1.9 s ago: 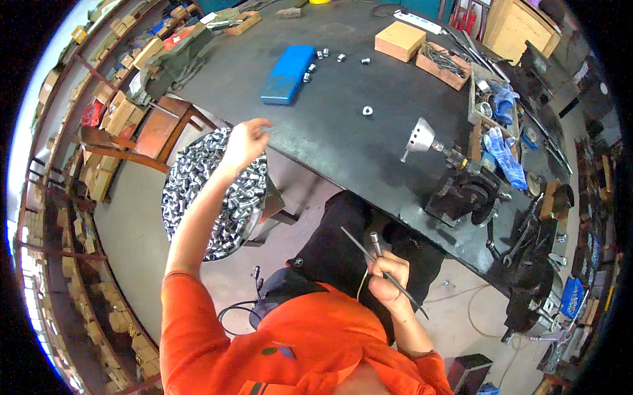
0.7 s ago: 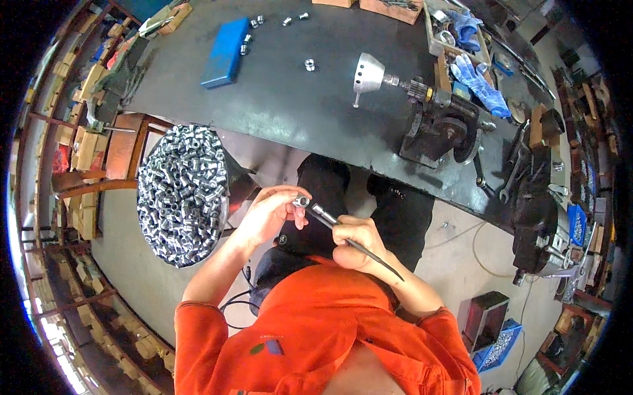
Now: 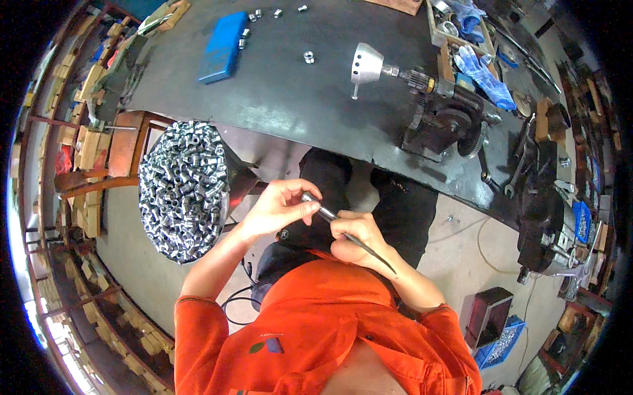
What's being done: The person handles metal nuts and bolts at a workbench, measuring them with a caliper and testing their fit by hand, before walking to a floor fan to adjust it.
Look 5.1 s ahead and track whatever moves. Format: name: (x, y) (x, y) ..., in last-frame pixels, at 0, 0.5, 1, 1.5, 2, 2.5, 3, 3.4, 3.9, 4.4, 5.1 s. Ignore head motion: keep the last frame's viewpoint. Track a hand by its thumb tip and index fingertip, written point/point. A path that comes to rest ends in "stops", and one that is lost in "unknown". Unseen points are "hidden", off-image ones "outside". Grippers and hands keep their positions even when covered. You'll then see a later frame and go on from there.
long round metal file: (354, 239) (363, 244) (369, 222) (371, 225) (365, 227) (370, 229) (351, 236) (345, 235) (367, 235) (355, 235) (370, 226)
short steel plug gauge: (325, 212) (336, 211) (355, 192) (355, 196) (346, 198) (353, 199) (321, 207) (322, 210) (340, 203) (321, 201) (353, 194)
small silver metal nut: (308, 198) (296, 190) (302, 168) (299, 62) (237, 52) stops
small silver metal nut: hidden hidden hidden hidden hidden hidden (289, 192) (305, 201) (286, 185) (299, 195) (293, 69)
left hand: (314, 205)/(317, 196) (297, 195)/(300, 183) (301, 172)/(304, 158) (298, 79)/(292, 66) (195, 136)/(192, 127) (200, 137)/(198, 133) (285, 178)/(296, 190) (311, 196)/(313, 195) (297, 191)/(296, 181) (302, 198)/(306, 186) (292, 78)/(291, 63)
right hand: (338, 244)/(348, 238) (349, 248)/(363, 244) (358, 229)/(369, 227) (358, 231)/(368, 229) (349, 232)/(363, 230) (354, 233)/(368, 232) (334, 244)/(345, 236) (331, 243)/(341, 236) (352, 240)/(364, 237) (332, 238)/(347, 232) (354, 230)/(364, 229)

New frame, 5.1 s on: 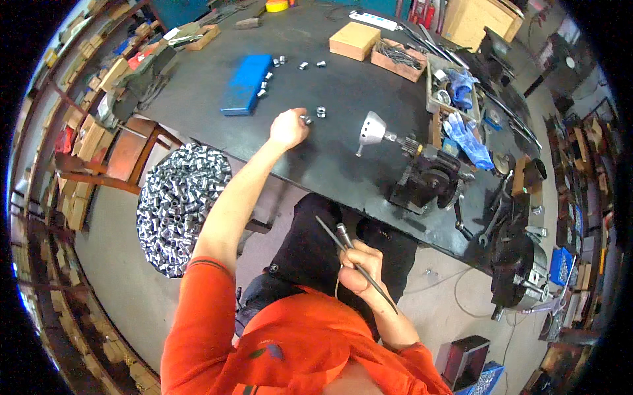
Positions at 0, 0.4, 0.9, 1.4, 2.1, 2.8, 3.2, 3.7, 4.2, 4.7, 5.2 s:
long round metal file: (357, 265) (360, 264) (358, 262) (358, 263) (358, 266) (344, 270) (342, 278) (336, 276) (349, 280) (347, 268) (372, 263)
short steel plug gauge: (345, 236) (351, 237) (348, 237) (347, 238) (346, 240) (324, 243) (317, 249) (317, 249) (330, 251) (327, 234) (367, 235)
small silver metal nut: (307, 119) (320, 83) stops
small silver metal nut: hidden hidden hidden hidden hidden (280, 227) (296, 236) (305, 237) (291, 226) (312, 226) (273, 84)
left hand: (304, 127)/(305, 114) (230, 134)/(234, 126) (210, 160)/(214, 152) (215, 160)/(211, 155) (211, 163)/(212, 158) (274, 219)/(282, 215) (290, 228)/(301, 238) (308, 245)/(312, 237) (290, 232)/(294, 220) (308, 227)/(314, 217) (277, 130)/(271, 121)
right hand: (343, 267)/(352, 267) (346, 267)/(355, 267) (344, 267)/(356, 267) (346, 267)/(356, 267) (344, 269)/(354, 269) (329, 276)/(341, 272) (323, 281)/(335, 276) (322, 280)/(331, 275) (336, 286)/(350, 281) (330, 265)/(343, 264) (359, 263)/(369, 266)

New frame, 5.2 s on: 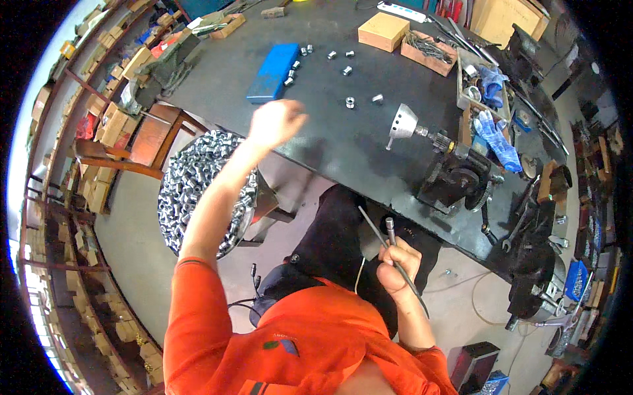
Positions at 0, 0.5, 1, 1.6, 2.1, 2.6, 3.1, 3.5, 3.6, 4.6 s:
long round metal file: (395, 260) (392, 259) (392, 259) (379, 260) (367, 274) (358, 272) (354, 274) (370, 264) (373, 266) (393, 267)
short steel plug gauge: (391, 231) (385, 230) (383, 230) (367, 230) (345, 241) (337, 244) (342, 243) (346, 243) (348, 243) (377, 236)
small silver metal nut: hidden hidden hidden hidden (323, 230) (327, 232) (334, 231) (339, 231) (340, 231) (323, 209)
left hand: (302, 119)/(296, 109) (245, 141)/(231, 140) (235, 139)/(231, 139) (241, 165)/(239, 162) (314, 220)/(329, 228) (326, 233)/(329, 230) (333, 232)/(335, 231) (337, 241)/(344, 234) (340, 240)/(347, 233) (330, 213)/(328, 206)
right hand: (381, 259)/(391, 263) (377, 260)/(385, 262) (378, 260)/(385, 262) (363, 264)/(374, 265) (346, 275)/(361, 273) (343, 277)/(353, 272) (343, 271)/(353, 270) (356, 271)/(363, 274) (358, 273)/(367, 274) (375, 272)/(385, 272)

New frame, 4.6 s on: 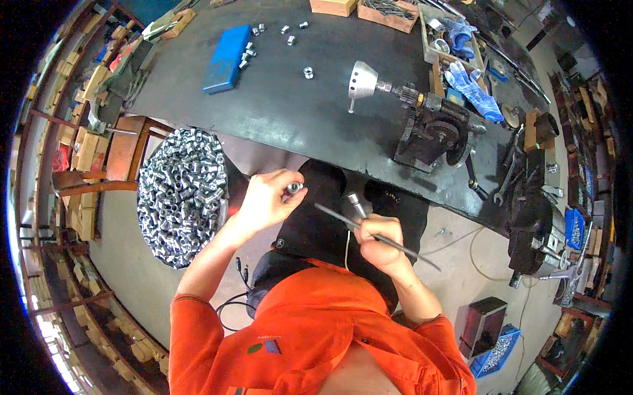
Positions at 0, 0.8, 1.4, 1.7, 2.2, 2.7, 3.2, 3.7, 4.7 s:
long round metal file: (379, 237) (345, 236) (410, 248) (400, 257) (378, 257) (458, 320) (540, 300) (509, 294) (379, 259)
short steel plug gauge: (357, 206) (321, 202) (414, 230) (405, 230) (369, 231) (471, 281) hidden hidden (376, 234)
metal air blow gun: (567, 276) (567, 276) (567, 276) (567, 276) (567, 276) (567, 276) (568, 270) (589, 293) (316, 261)
small silver metal nut: (294, 188) (308, 192) (270, 150) (275, 118) (292, 87) (288, 77) (288, 74) (300, 65) (300, 65)
left hand: (304, 191)/(301, 183) (309, 206)/(313, 194) (277, 154)/(271, 144) (284, 123)/(278, 114) (301, 94)/(296, 85) (288, 83)/(286, 70) (282, 78)/(283, 68) (271, 90)/(270, 82) (199, 165)/(196, 157)
right hand: (360, 245)/(372, 244) (325, 234)/(340, 231) (395, 252)/(406, 257) (387, 252)/(397, 258) (369, 255)/(380, 257) (455, 296)/(454, 302) (548, 284)/(544, 287) (572, 295)/(568, 295) (371, 255)/(374, 261)

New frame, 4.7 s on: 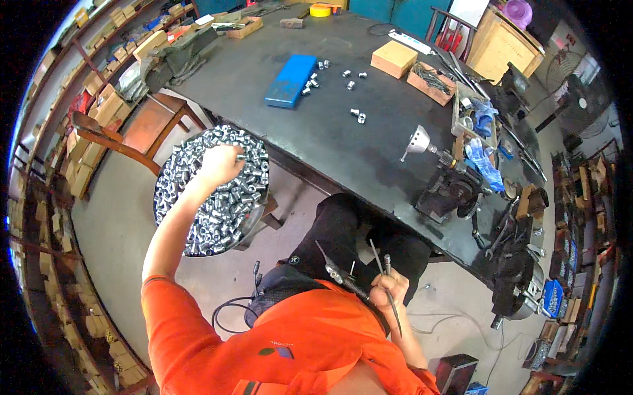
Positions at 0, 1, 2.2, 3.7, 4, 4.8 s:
long round metal file: (386, 287) (376, 276) (361, 277) (389, 266) (382, 261) (385, 260)
short steel plug gauge: (388, 266) (359, 240) (354, 244) (375, 232) (369, 228) (372, 226)
small silver metal nut: (240, 157) (360, 216) (361, 227) (355, 218) (366, 215) (354, 93)
left hand: (241, 164)/(239, 156) (343, 210)/(348, 221) (352, 228)/(348, 233) (338, 226)/(345, 216) (349, 224)/(356, 213) (381, 190)/(391, 189)
right hand: (379, 283)/(381, 289) (357, 274)/(369, 270) (352, 269)/(361, 269) (368, 268)/(382, 266) (362, 256)/(376, 255) (365, 254)/(376, 256)

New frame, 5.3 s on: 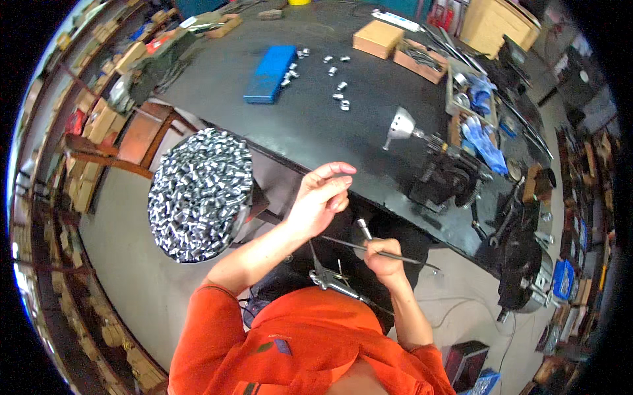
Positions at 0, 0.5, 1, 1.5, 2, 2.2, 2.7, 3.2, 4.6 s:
long round metal file: (381, 253) (382, 254) (382, 257) (365, 270) (356, 269) (362, 270) (381, 275) (373, 264) (389, 265)
short steel plug gauge: (365, 230) (367, 229) (368, 231) (341, 239) (337, 244) (340, 242) (366, 245) (355, 231) (385, 236)
small silver metal nut: hidden hidden hidden (318, 226) (325, 232) (330, 229) (315, 220) (330, 223) (348, 67)
left hand: (347, 179)/(353, 168) (234, 157)/(233, 155) (236, 155)/(233, 155) (314, 214)/(324, 222) (329, 232)/(332, 227) (333, 237)/(339, 227) (313, 225)/(318, 213) (328, 231)/(332, 219) (248, 156)/(247, 154)
right hand: (366, 255)/(374, 261) (370, 256)/(376, 262) (367, 261)/(377, 263) (346, 273)/(356, 272) (340, 275)/(350, 272) (342, 273)/(352, 270) (363, 283)/(380, 278) (350, 264)/(366, 263) (378, 265)/(385, 270)

